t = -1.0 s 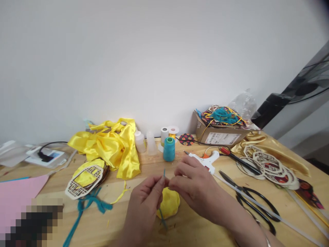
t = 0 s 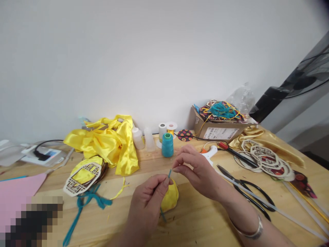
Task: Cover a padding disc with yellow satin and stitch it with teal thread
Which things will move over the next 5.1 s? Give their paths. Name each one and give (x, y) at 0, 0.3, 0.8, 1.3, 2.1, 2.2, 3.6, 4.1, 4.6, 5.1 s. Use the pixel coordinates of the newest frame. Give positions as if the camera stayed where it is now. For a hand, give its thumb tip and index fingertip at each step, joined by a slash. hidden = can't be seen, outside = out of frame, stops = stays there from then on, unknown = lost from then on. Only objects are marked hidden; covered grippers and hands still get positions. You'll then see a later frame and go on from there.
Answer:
thin teal fabric strip: (162, 209) (158, 203) (161, 209) (162, 207) (160, 205) (159, 205) (170, 208) (174, 221) (164, 224) (154, 217)
left hand: (169, 181)/(174, 181) (165, 173)/(169, 176) (169, 176)/(175, 186) (170, 179)/(173, 180) (168, 178)/(173, 178) (168, 178)/(173, 178) (179, 212)/(185, 233) (174, 188)/(177, 198) (171, 186)/(169, 192) (161, 177)/(165, 181)
right hand: (175, 166)/(176, 172) (174, 174)/(175, 181) (173, 171)/(174, 178) (173, 169)/(174, 176) (163, 177)/(162, 174) (163, 177)/(162, 174) outside unknown

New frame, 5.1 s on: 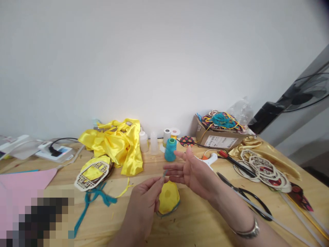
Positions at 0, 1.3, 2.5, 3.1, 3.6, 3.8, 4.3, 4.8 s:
thin teal fabric strip: (159, 213) (157, 215) (150, 223) (154, 233) (164, 217) (164, 212) (166, 220) (155, 205)
left hand: (167, 177)/(169, 182) (159, 175)/(164, 182) (156, 178)/(161, 183) (140, 177)/(163, 179) (148, 184)/(167, 183) (163, 191)/(169, 188) (170, 201)/(172, 206) (153, 206)/(153, 208)
right hand: (185, 146)/(172, 153) (207, 208)/(201, 204) (240, 77)/(205, 93) (185, 199)/(186, 216) (162, 203)/(163, 208) (168, 196)/(169, 202) (200, 184)/(198, 191) (254, 208)/(249, 201)

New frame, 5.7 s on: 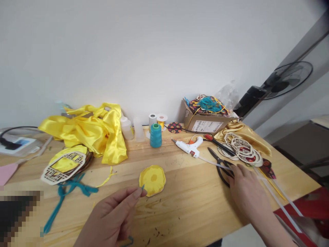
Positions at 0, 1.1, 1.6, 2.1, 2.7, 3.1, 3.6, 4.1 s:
thin teal fabric strip: (142, 189) (140, 187) (129, 234) (131, 236) (132, 238) (148, 194) (133, 234) (131, 231)
large black scissors: (225, 167) (224, 167) (217, 181) (202, 210) (174, 212) (171, 211) (186, 219) hidden
left hand: (141, 189)/(144, 195) (141, 187)/(144, 196) (139, 185)/(144, 189) (145, 187)/(149, 190) (152, 195)/(159, 195) (152, 195)/(161, 195) (146, 188)/(151, 190) (120, 174)/(146, 177)
right hand: (231, 174)/(233, 171) (239, 180)/(232, 179) unknown

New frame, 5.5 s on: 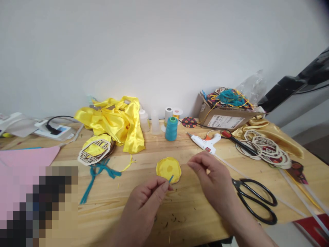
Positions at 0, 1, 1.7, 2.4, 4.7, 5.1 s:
thin teal fabric strip: (170, 181) (155, 210) (168, 173) (167, 173) (191, 199) (188, 204)
left hand: (169, 183)/(172, 191) (165, 175)/(168, 178) (168, 174)/(173, 176) (166, 174)/(172, 177) (196, 204)/(198, 215) (189, 185)/(193, 199)
right hand: (190, 164)/(188, 171) (195, 177)/(195, 186) (174, 183)/(171, 191) (179, 181)/(171, 178) outside outside

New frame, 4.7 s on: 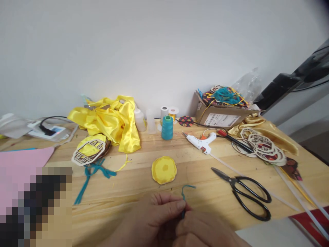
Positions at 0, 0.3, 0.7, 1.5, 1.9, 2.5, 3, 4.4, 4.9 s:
thin teal fabric strip: (184, 198) (181, 202) (181, 183) (188, 180) (192, 175) (132, 224) (155, 183) (164, 181) (147, 201)
left hand: (188, 202)/(190, 214) (182, 184)/(186, 197) (182, 183)/(182, 194) (183, 181)/(184, 193) (190, 173)/(190, 181) (152, 181)/(155, 191) (153, 185)/(154, 195) (164, 182)/(164, 197) (158, 177)/(161, 181)
right hand: outside (174, 245)/outside outside (217, 148)/(218, 155) (228, 120)/(229, 124) (145, 192)/(132, 168) (169, 171)/(165, 177) (173, 173)/(166, 177) (244, 195)/(240, 183)

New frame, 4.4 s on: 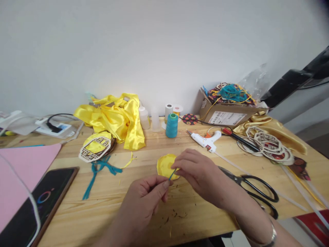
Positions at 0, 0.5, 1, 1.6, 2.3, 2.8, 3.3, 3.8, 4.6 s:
thin teal fabric strip: (171, 178) (154, 197) (154, 198) (164, 178) (152, 186) (164, 187) (172, 186) (164, 172) (164, 169)
large black scissors: hidden (241, 184) (206, 194) (185, 190) (225, 197) (239, 189) stops
left hand: (171, 179)/(171, 194) (165, 174)/(168, 178) (168, 173)/(169, 175) (169, 178)/(176, 176) (149, 163)/(163, 168) (150, 163)/(171, 167) (170, 177)/(177, 186) (165, 175)/(167, 181) (166, 172)/(172, 180)
right hand: (179, 170)/(173, 174) (250, 193)/(245, 181) (211, 220)/(205, 204) (186, 210)/(197, 207) (232, 209)/(234, 211) (189, 190)/(185, 180) (175, 176)/(178, 185) (189, 153)/(184, 153) (184, 158)/(182, 162)

